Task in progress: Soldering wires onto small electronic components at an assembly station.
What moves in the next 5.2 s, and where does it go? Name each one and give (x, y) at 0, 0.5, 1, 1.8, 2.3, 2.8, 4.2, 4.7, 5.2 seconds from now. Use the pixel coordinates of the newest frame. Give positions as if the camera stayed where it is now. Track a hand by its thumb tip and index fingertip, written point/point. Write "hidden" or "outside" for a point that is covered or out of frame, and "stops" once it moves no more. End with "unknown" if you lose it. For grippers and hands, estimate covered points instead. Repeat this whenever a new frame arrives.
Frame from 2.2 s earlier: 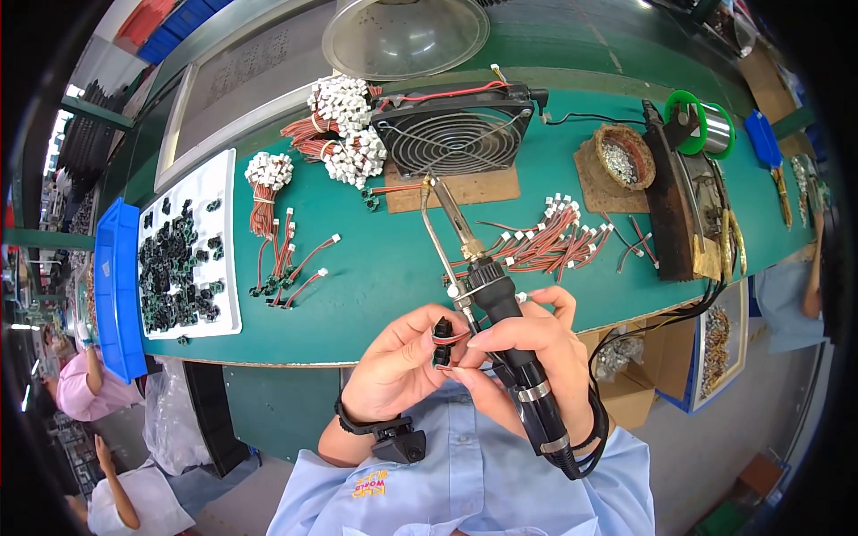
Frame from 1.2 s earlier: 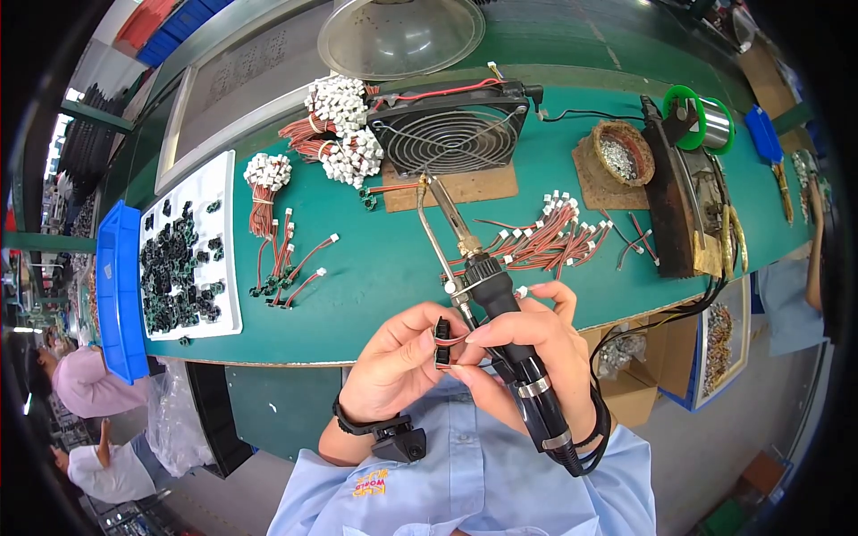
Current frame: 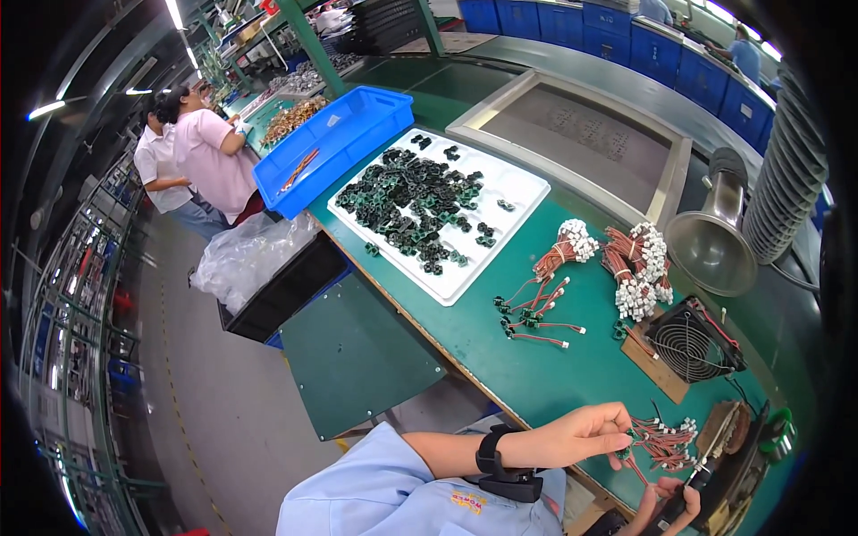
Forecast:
black soldering iron with solder feed tube: (697, 480) (657, 509) (601, 519) (603, 517) (602, 517) (598, 519) (683, 488) (680, 486) (668, 489)
small green circuit board with lead: (625, 449) (618, 418) (613, 420) (614, 422) hidden hidden (618, 424) (509, 319) (525, 329)
red and black wire with white plug: (638, 472) (632, 439) (634, 437) (636, 435) hidden hidden (634, 463) (528, 337) (558, 335)
left hand: (627, 437)/(624, 440) (614, 416)/(616, 414) (604, 422)/(606, 415) (608, 425)/(601, 417) unknown
right hand: (656, 488)/(688, 482) (623, 535)/(667, 513) outside/(606, 522) outside/(608, 521) outside/(607, 522) outside/(605, 523) (666, 486)/(691, 479) (654, 491)/(671, 486) (646, 485)/(658, 487)

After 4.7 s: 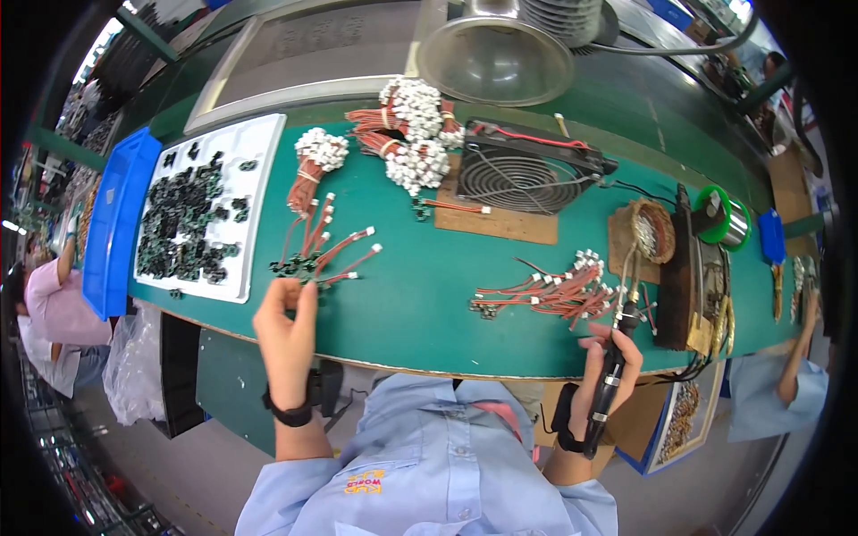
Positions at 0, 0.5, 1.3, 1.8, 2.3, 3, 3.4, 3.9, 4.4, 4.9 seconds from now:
black soldering iron with solder feed tube: (622, 328) (610, 338) (523, 336) (537, 338) (531, 355) (529, 354) (559, 337) (551, 343) (536, 338) (527, 343)
red and black wire with white plug: (332, 279) (351, 261) stops
small green circuit board with black sockets: (485, 310) (496, 312) (440, 342) (442, 335) (445, 328) (445, 328) (448, 337) (484, 377) (480, 402) (481, 399)
red and black wire with white plug: hidden hidden (478, 330) (490, 334) (488, 371) (481, 377) (497, 376) (501, 384) (488, 400) (483, 402)
left hand: (314, 291)/(306, 286) (482, 354)/(492, 324) (439, 350)/(437, 328) (457, 349)/(456, 312) (468, 360)/(469, 347) (456, 382)/(458, 367) (436, 351)/(438, 338) (463, 381)/(476, 362) (458, 389)/(470, 371) (452, 389)/(471, 371)
right hand: (593, 348)/(610, 334) (580, 344)/(594, 343) (501, 358)/(514, 352) (501, 362)/(512, 358) (493, 387)/(509, 382) (490, 392)/(514, 381) (510, 382)/(551, 360) (510, 393)/(545, 360) (491, 405)/(536, 365) (477, 403)/(516, 379)

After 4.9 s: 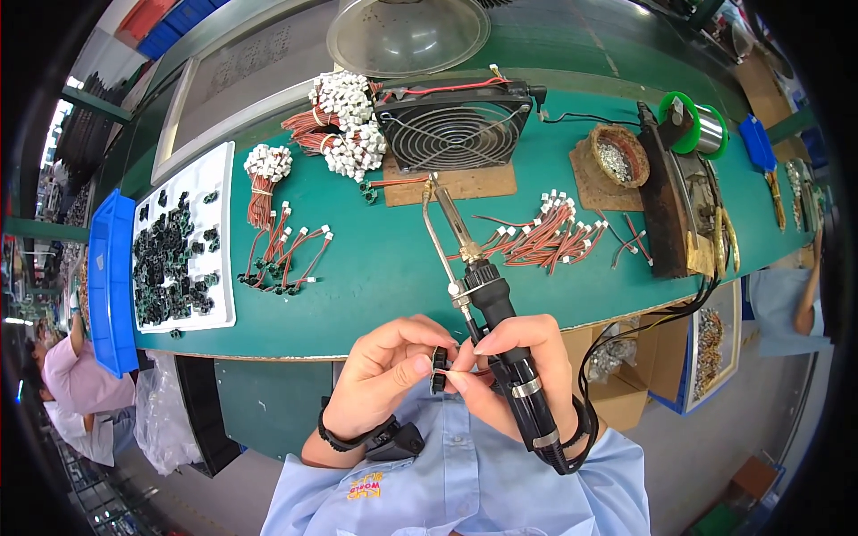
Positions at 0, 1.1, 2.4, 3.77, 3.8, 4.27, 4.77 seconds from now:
black soldering iron with solder feed tube: (493, 301) (495, 302) (496, 304) (526, 284) (535, 280) (532, 385) (522, 381)
small green circuit board with black sockets: (438, 370) (448, 369) (459, 372) (431, 351) (428, 346) (416, 298) (415, 300)
red and black wire with white plug: (460, 373) (464, 371) (471, 375) (478, 339) (477, 331) (471, 271) (469, 272)
left hand: (423, 365)/(444, 342) (426, 364)/(446, 347) (430, 371)/(445, 351) (437, 357)/(426, 338) (436, 350)/(423, 333) (432, 306)/(416, 300) unknown
right hand: (457, 375)/(487, 341) (460, 375)/(489, 338) (460, 377)/(496, 344) (475, 360)/(508, 322) (485, 360)/(520, 319) (514, 424)/(536, 384) (509, 428)/(529, 381)

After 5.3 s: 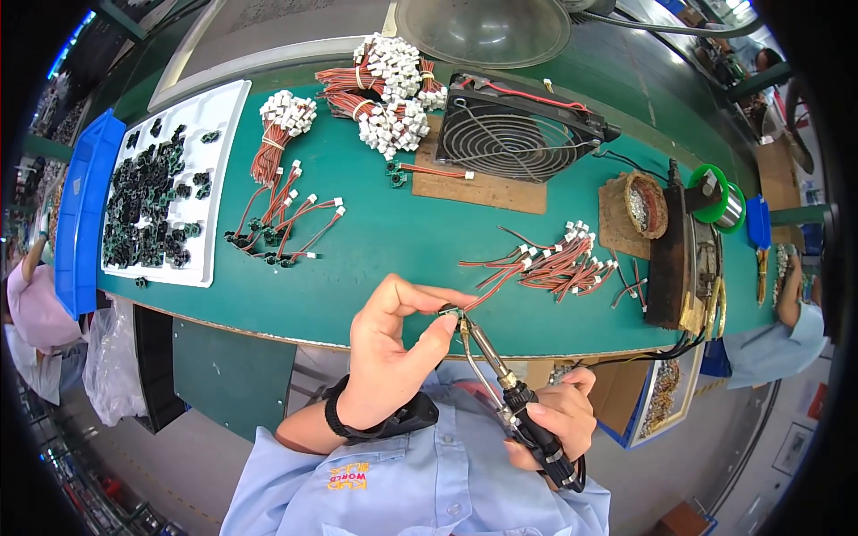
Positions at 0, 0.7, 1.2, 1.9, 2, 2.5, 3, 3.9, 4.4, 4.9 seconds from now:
black soldering iron with solder feed tube: (520, 403) (521, 410) (581, 359) (634, 301) (639, 306) (648, 332) (646, 344) (552, 424) (550, 420) (619, 355)
small green circuit board with black sockets: (450, 315) (450, 319) (452, 322) (451, 348) (453, 350) (455, 369) (460, 377) (464, 349) (465, 349) (452, 345)
red and black wire with white plug: (493, 288) (492, 293) (496, 295) (511, 329) (515, 331) (523, 359) (528, 368) (491, 350) (487, 347) (481, 344)
left hand: (451, 318)/(437, 310) (450, 323)/(438, 315) (452, 328)/(438, 317) (440, 336)/(430, 325) (441, 339)/(433, 328) (450, 364)/(432, 339) (456, 381)/(435, 350) (457, 354)/(457, 338) (456, 354)/(459, 336) (443, 350)/(446, 332)

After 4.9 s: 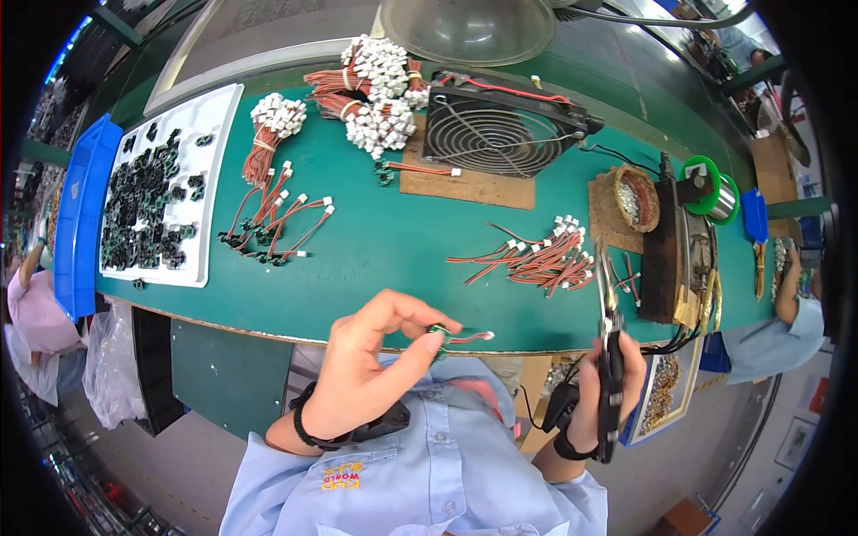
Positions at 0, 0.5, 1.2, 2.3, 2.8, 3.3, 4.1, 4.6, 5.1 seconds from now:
black soldering iron with solder feed tube: (610, 348) (595, 279) (546, 284) (549, 315) (490, 324) (543, 304) (535, 323) stops
small green circuit board with black sockets: (438, 339) (400, 332) (390, 325) (466, 350) (410, 347) (429, 328) (453, 353) stops
red and black wire with white plug: (468, 338) (441, 327) (435, 320) (496, 346) hidden hidden (495, 343) stops
red and black wire with white plug: hidden hidden (513, 290) (503, 360) hidden hidden (484, 378) (483, 387) (485, 385)
left hand: (430, 343)/(432, 326) (396, 330)/(395, 311) (383, 322)/(379, 305) (454, 361)/(459, 339) (424, 351)/(428, 325) (427, 330)/(428, 305) (441, 345)/(455, 324) stops
right hand: (577, 370)/(610, 345) (566, 299)/(582, 275) (527, 311)/(533, 297) (489, 362)/(535, 337) (483, 349)/(492, 335) (509, 353)/(524, 344) (471, 376)/(521, 356) (466, 381)/(517, 370) (468, 381)/(522, 368)

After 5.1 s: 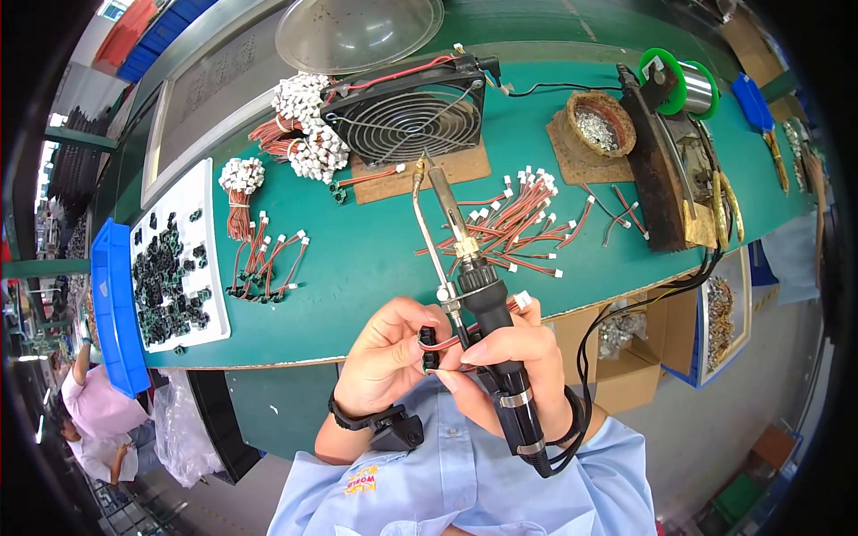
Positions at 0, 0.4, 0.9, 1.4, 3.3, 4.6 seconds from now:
black soldering iron with solder feed tube: (487, 299) (486, 299) (484, 295) (481, 298) hidden (513, 390)
small green circuit board with black sockets: (429, 348) (428, 348) (427, 350) (430, 354) (398, 305) (392, 310)
red and black wire with white plug: (472, 330) (470, 329) (467, 330) (465, 335) (409, 265) (403, 269)
red and black wire with white plug: (453, 371) (455, 369) (454, 370) (461, 368) (442, 279) (441, 281)
left hand: (411, 344)/(425, 320) (410, 346)/(424, 322) (411, 348)/(424, 322) (413, 355)/(424, 324) (399, 309)/(388, 306) (395, 315)/(380, 310)

